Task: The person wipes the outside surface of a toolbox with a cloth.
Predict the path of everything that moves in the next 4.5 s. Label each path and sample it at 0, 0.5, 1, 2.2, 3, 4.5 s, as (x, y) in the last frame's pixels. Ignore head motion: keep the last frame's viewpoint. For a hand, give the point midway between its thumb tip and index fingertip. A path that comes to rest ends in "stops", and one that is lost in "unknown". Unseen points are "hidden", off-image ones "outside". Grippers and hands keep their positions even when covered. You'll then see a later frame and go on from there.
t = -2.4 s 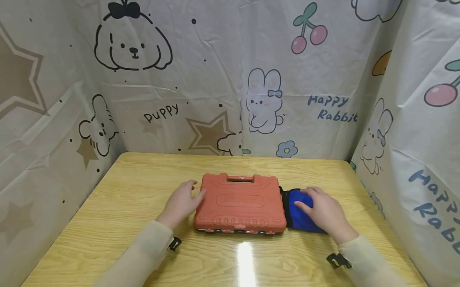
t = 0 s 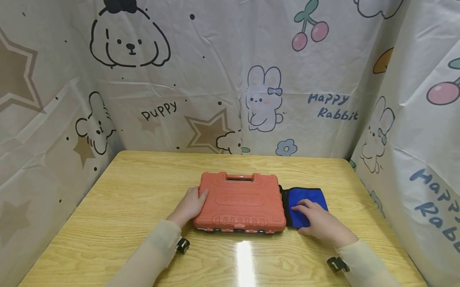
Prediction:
blue cloth with black trim: (305, 207) (305, 205) (304, 201) (298, 185) (281, 177) (276, 176)
right hand: (287, 216) (287, 211) (295, 207) (293, 177) (270, 175) (263, 178)

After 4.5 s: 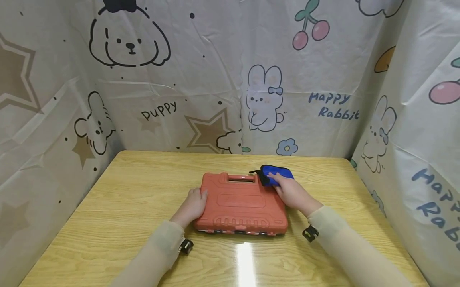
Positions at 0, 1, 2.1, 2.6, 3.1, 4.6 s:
blue cloth with black trim: (277, 176) (277, 183) (280, 205) (281, 210) (279, 215) (269, 178)
right hand: (264, 178) (265, 188) (269, 213) (267, 218) (263, 222) (253, 182)

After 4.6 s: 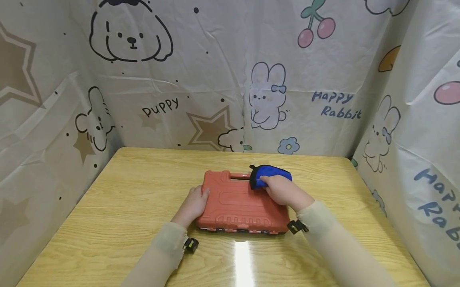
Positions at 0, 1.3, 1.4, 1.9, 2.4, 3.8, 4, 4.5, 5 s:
blue cloth with black trim: (271, 177) (266, 208) (266, 208) (263, 203) (260, 182) (252, 206) (252, 210) (249, 213) (242, 195)
right hand: (255, 181) (252, 217) (251, 219) (250, 211) (243, 190) (236, 216) (237, 221) (235, 223) (227, 205)

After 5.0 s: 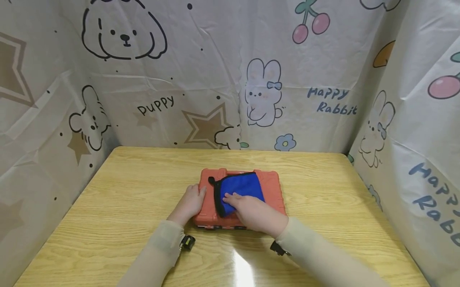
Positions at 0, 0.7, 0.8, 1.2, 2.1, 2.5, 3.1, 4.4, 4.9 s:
blue cloth with black trim: (239, 193) (229, 177) (228, 177) (225, 177) (226, 199) (228, 205) (232, 212) (241, 152) (216, 162)
right hand: (224, 203) (214, 185) (212, 184) (208, 184) (211, 210) (215, 218) (217, 225) (235, 144) (210, 157)

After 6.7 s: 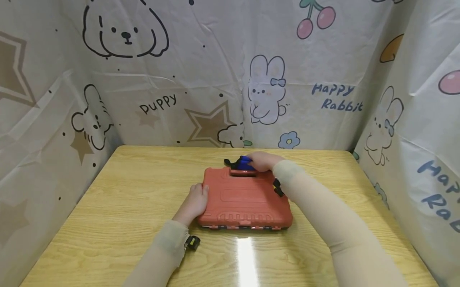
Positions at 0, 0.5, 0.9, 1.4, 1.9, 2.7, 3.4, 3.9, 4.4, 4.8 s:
blue cloth with black trim: (245, 164) (256, 164) (271, 165) (284, 174) (290, 188) (297, 216) (297, 234) (290, 237) (279, 240) (261, 242)
right hand: (240, 164) (254, 164) (264, 163) (276, 165) (282, 176) (288, 204) (284, 221) (280, 234) (268, 235) (250, 236)

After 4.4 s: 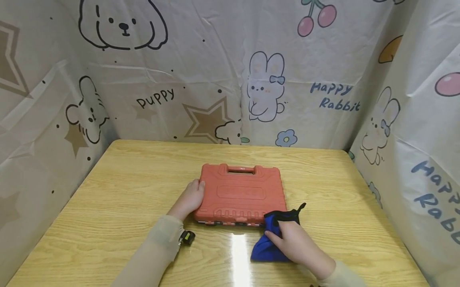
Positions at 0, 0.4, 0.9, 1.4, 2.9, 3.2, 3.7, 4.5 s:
blue cloth with black trim: (275, 237) (258, 239) (234, 239) (218, 239) (214, 245) (224, 242) (237, 206) (243, 180)
right hand: (264, 232) (247, 233) (221, 232) (205, 231) (199, 235) (215, 231) (235, 190) (254, 170)

